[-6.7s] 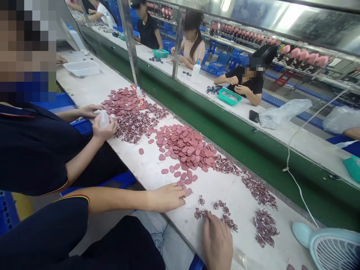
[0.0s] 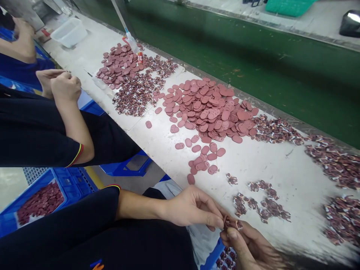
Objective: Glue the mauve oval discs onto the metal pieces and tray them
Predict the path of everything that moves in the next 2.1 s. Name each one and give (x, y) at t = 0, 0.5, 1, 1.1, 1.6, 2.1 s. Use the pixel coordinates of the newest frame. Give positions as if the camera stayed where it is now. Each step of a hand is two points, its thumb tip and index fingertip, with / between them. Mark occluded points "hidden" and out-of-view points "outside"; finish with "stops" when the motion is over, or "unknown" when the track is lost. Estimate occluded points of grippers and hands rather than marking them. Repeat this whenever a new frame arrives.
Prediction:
mauve oval disc: (227, 223) outside outside outside (206, 265) (207, 264)
small maroon metal piece: (234, 224) outside outside outside (206, 266) (207, 263)
mauve oval disc: hidden hidden hidden hidden (224, 196) (221, 188)
left hand: (226, 230)/(220, 225) (224, 213)/(226, 203) (216, 176)/(216, 173) (219, 180)/(218, 175) (227, 197)/(224, 189) (221, 189)/(223, 182)

